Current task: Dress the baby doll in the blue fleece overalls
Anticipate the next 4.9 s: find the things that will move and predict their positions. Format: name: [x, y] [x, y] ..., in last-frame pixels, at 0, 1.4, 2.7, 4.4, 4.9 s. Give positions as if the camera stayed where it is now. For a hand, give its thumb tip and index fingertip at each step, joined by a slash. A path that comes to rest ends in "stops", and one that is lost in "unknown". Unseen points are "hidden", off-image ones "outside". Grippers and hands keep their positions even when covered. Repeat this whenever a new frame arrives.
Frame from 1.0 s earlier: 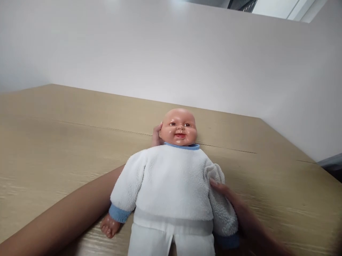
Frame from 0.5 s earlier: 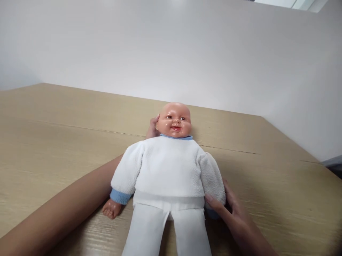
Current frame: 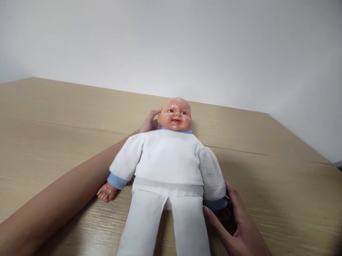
left hand: [162, 109]/[176, 114] [167, 112]/[175, 118] [170, 112]/[179, 121] outside unknown

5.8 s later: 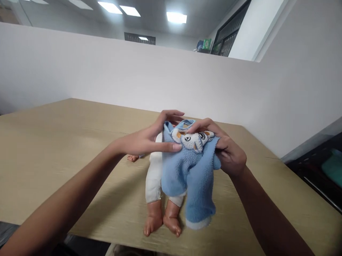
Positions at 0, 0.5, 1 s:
blue fleece overalls: [190, 165] [182, 149] [180, 146]
left hand: [179, 148]/[187, 119] [183, 122]/[179, 123] [177, 108]/[174, 112]
right hand: [202, 142]/[191, 132] [195, 128]/[189, 115] [191, 129]/[189, 128]

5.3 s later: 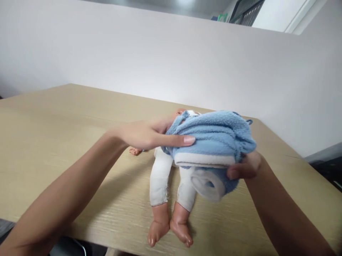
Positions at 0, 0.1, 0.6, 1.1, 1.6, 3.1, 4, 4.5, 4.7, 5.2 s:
blue fleece overalls: [211, 147] [203, 157] [179, 194] [180, 172] [176, 199] [168, 183] [180, 185] [184, 190] [191, 192] [195, 193]
left hand: [194, 146]/[190, 151] [195, 161]/[199, 162] [171, 189]/[172, 178] [168, 170]/[172, 161] [166, 199]/[171, 175] [148, 175]/[154, 164] [165, 169]/[166, 148] [181, 191]/[191, 169] [180, 196]/[195, 184] [189, 194]/[194, 188]
right hand: [224, 176]/[195, 146] [210, 185]/[186, 155] [184, 195]/[175, 187] [182, 173]/[183, 174] [183, 199]/[194, 206] [172, 189]/[166, 181] [194, 187]/[179, 159] [199, 213]/[187, 184] [206, 192]/[195, 174] [215, 172]/[200, 172]

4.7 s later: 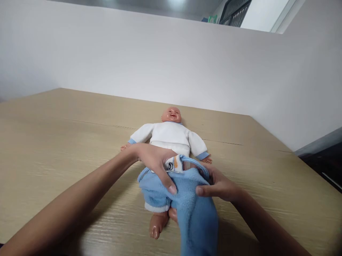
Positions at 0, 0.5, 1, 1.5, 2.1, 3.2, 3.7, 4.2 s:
blue fleece overalls: [181, 194] [184, 194] [181, 194] [178, 193] [183, 196] [180, 181] [180, 181] [175, 178]
left hand: [168, 199]/[185, 185] [178, 196]/[184, 190] [176, 194]/[183, 189] [182, 189]/[192, 186] [178, 198]/[191, 195] [172, 192]/[200, 175] [172, 191]/[185, 183] [187, 181]/[197, 170]
right hand: [195, 193]/[186, 175] [204, 171]/[191, 172] [199, 171]/[193, 169] [200, 205]/[179, 184] [212, 225]/[182, 199] [212, 199]/[185, 178] [207, 221]/[187, 200] [186, 174]/[185, 163]

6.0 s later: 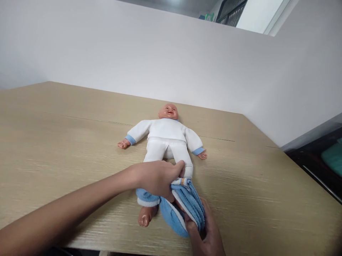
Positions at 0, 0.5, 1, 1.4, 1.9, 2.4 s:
blue fleece overalls: [177, 203] [176, 198] [176, 185] [172, 178] [166, 180] [165, 171]
left hand: [172, 202]/[180, 177] [180, 198]/[183, 172] [177, 194]/[176, 174] [168, 182]/[165, 174] [163, 191]/[167, 171] [160, 161]/[162, 148]
right hand: [187, 212]/[186, 198] [192, 199]/[189, 187] [191, 190]/[193, 173] [191, 182]/[189, 172] [185, 194]/[184, 176] [186, 155]/[188, 161]

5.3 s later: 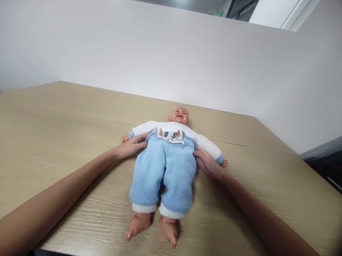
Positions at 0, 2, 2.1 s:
left hand: [151, 145]/[153, 144] [151, 145]/[160, 140] [152, 145]/[161, 139]

